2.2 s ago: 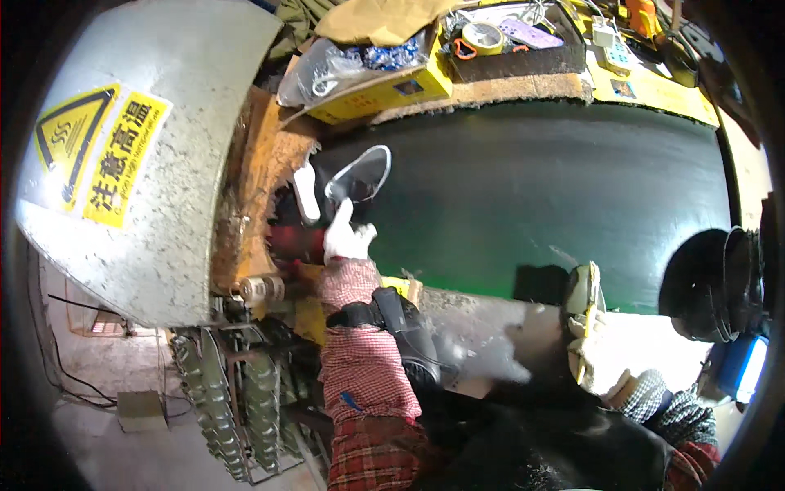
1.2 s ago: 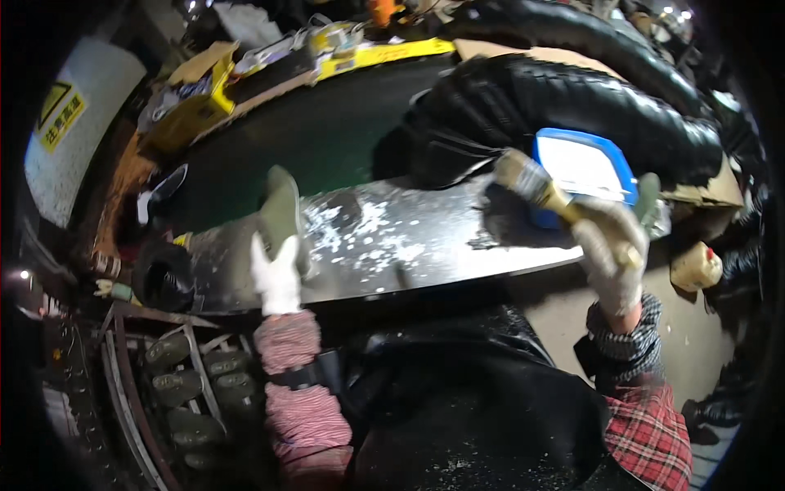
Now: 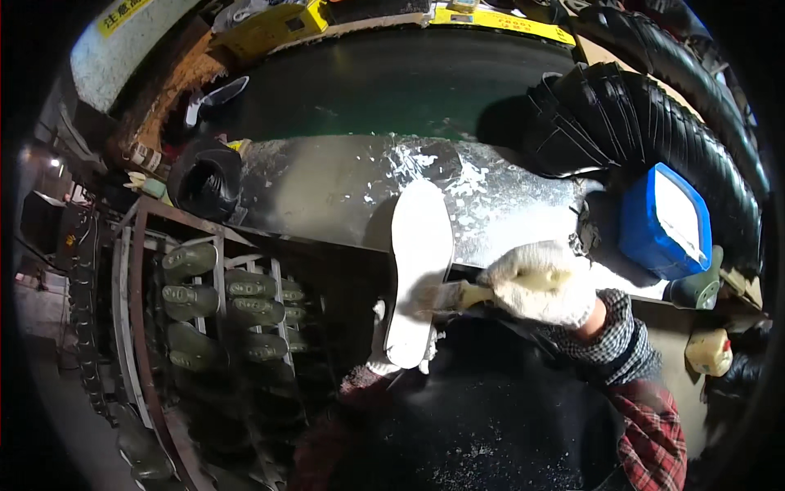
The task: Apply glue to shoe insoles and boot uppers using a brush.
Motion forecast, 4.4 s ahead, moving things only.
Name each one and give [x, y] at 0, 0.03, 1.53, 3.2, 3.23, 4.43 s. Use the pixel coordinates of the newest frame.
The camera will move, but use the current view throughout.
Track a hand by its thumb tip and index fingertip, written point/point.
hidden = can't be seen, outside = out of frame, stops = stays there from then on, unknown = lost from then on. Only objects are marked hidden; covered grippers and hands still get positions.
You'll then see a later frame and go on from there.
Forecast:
wooden-handled glue brush: [472, 295] [472, 276] [439, 280] [704, 228] [706, 230] [440, 372]
green shoe last with white insole: [418, 270] [418, 270] [361, 207] [245, 97] stops
black boot upper: [205, 179] [205, 179] [205, 179] [351, 175] [338, 187] [441, 220]
left hand: [361, 300]/[431, 312] [363, 299]/[433, 313] [304, 238]/[344, 221] [353, 207]/[351, 185] [347, 217]/[346, 196] [416, 270]/[414, 244]
right hand: [495, 226]/[491, 224] [493, 230]/[490, 227] [469, 316]/[453, 297] [711, 228]/[709, 228] [715, 233]/[713, 232] [463, 407]/[450, 376]

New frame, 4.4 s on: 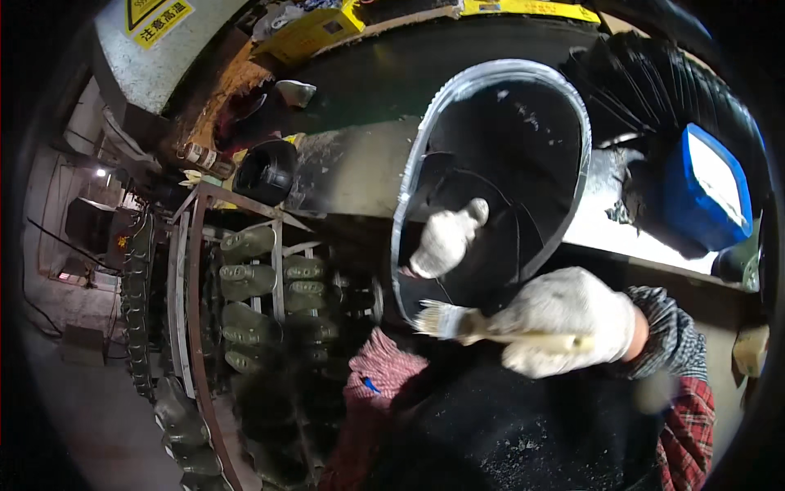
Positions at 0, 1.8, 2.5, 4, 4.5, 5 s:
wooden-handled glue brush: [491, 329] [581, 244] [504, 304] [570, 232] [492, 163] [489, 268]
black boot upper: [493, 190] [280, 94] stops
green shoe last with white insole: hidden [201, 479] [178, 459] [454, 245] [458, 246] [451, 259]
left hand: [472, 243]/[469, 219] [400, 108]/[405, 108] [182, 449]/[179, 461] [412, 283]/[467, 284] [418, 281]/[474, 279] [419, 273]/[468, 264]
right hand: [512, 370]/[500, 334] [613, 257]/[610, 242] [539, 298]/[531, 287] [591, 235]/[587, 207] [502, 154]/[505, 158] [509, 282]/[509, 275]

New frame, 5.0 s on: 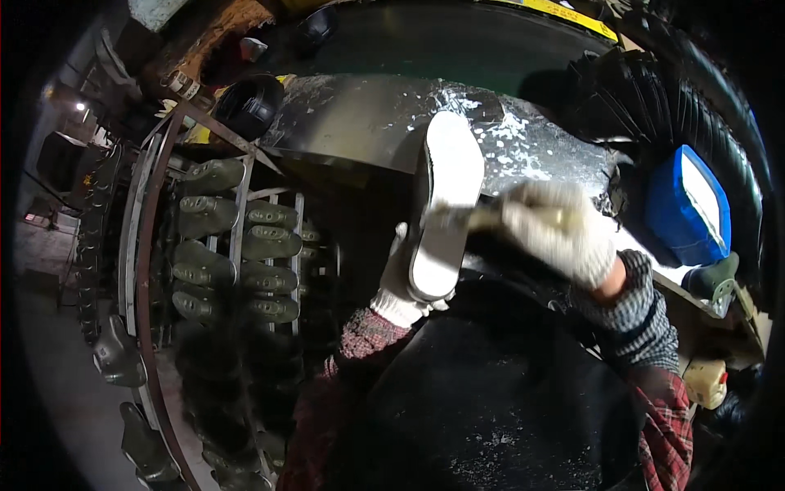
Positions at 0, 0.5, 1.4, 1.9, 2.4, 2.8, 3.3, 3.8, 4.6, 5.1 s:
wooden-handled glue brush: [485, 218] [506, 214] [512, 192] [605, 187] [718, 214] [696, 241] [552, 187] [477, 274] [541, 232] [573, 226]
green shoe last with white insole: [445, 205] [443, 215] [275, 36] stops
black boot upper: [249, 107] [249, 107] [249, 107] [372, 46] [465, 136] [437, 160] [401, 183] [474, 148] [412, 147] [331, 30]
left hand: [396, 225]/[450, 223] [389, 234]/[441, 236] [293, 110]/[261, 97] [367, 132]/[365, 111] [435, 116]/[440, 91] [443, 184]/[439, 164] [440, 224]/[447, 219] [453, 193]/[465, 198] [417, 163]/[423, 156] [328, 97]/[334, 87]
right hand: [506, 234]/[502, 232] [539, 216]/[529, 203] [530, 227]/[521, 203] [622, 228]/[621, 203] [729, 210]/[723, 213] [710, 258]/[713, 248] [585, 178]/[572, 171] [493, 305]/[481, 265] [572, 242]/[562, 229] [582, 229]/[576, 222]

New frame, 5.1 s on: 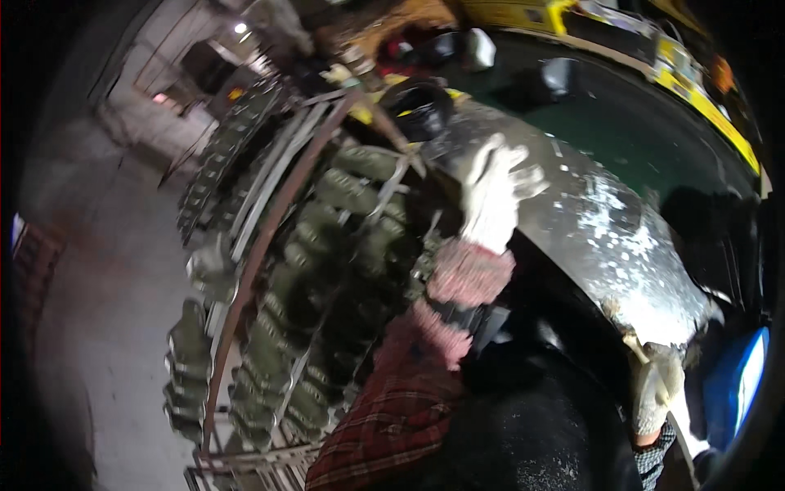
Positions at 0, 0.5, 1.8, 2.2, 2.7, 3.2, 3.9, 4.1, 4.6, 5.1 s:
wooden-handled glue brush: [638, 352] [566, 340] [635, 243] [651, 223] [548, 386] [660, 259] [584, 295] [590, 255] [547, 284] [631, 323]
green shoe last with white insole: [211, 268] [183, 297] [539, 289] [555, 295] [547, 289] [537, 297] [528, 283] [510, 272] [492, 154] [467, 57]
black boot upper: [415, 109] [415, 109] [415, 109] [415, 109] [415, 109] [415, 109] [415, 109] [415, 109] [415, 109] [378, 112]
left hand: [463, 154]/[471, 144] [178, 299]/[176, 288] [484, 298]/[533, 335] [495, 302]/[537, 319] [495, 292]/[538, 308] [481, 300]/[526, 329] [471, 290]/[516, 301] [459, 285]/[505, 304] [459, 167]/[488, 175] [420, 150]/[405, 122]
right hand: [643, 359]/[642, 348] [597, 359]/[595, 341] [633, 265]/[631, 250] [646, 229]/[644, 227] [571, 402]/[572, 383] [661, 283]/[661, 265] [610, 300]/[604, 285] [590, 274]/[591, 250] [557, 324]/[559, 299] [644, 342]/[649, 329]

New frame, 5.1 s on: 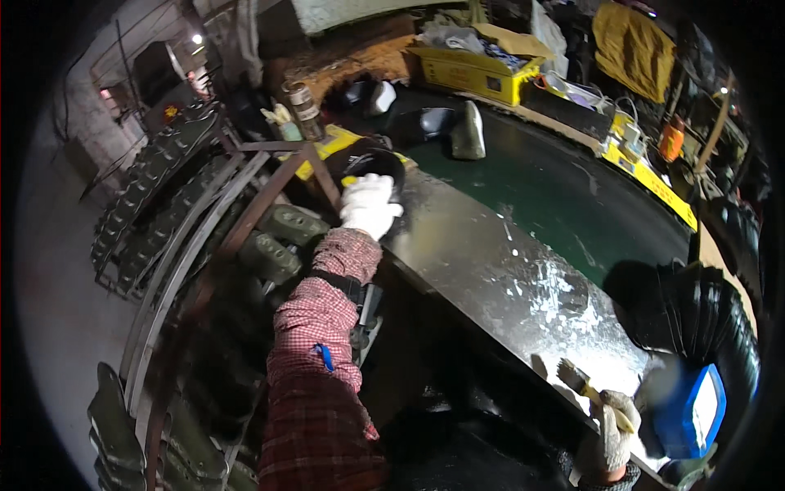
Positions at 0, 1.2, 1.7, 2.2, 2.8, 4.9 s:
wooden-handled glue brush: [592, 394] [717, 429] [694, 441] [628, 386] [610, 424] [501, 432]
black boot upper: [370, 169] [532, 256] [518, 352] [506, 345] [564, 352] [469, 158]
left hand: [397, 215]/[386, 182] [537, 282]/[549, 253] [497, 361]/[499, 377] [471, 371]/[476, 385] [520, 317]/[525, 333] unknown

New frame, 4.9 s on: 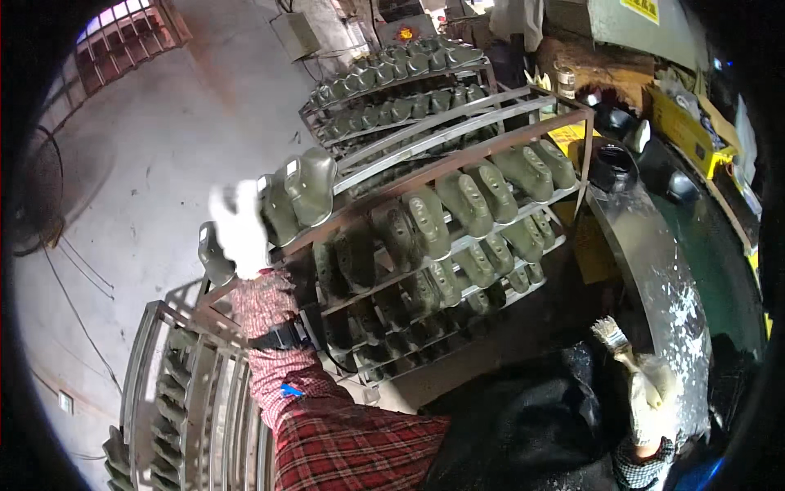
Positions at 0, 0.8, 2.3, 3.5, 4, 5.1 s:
wooden-handled glue brush: [626, 357] [650, 399] [680, 342] [642, 370] [653, 365] [670, 393]
green shoe last with white insole: [278, 211] [405, 114] [618, 332] [631, 327] [629, 320] [716, 197]
black boot upper: [612, 167] [612, 167] [612, 167] [612, 167] [612, 167] [686, 182]
left hand: [248, 184]/[221, 190] [360, 119]/[379, 111] [575, 318]/[589, 363] [588, 312]/[602, 350] [575, 309]/[594, 341] [645, 235]/[652, 219]
right hand: [637, 378]/[641, 364] [650, 414]/[655, 406] [689, 344]/[683, 345] [651, 386]/[649, 376] [638, 388]/[648, 371] [657, 407]/[669, 397]

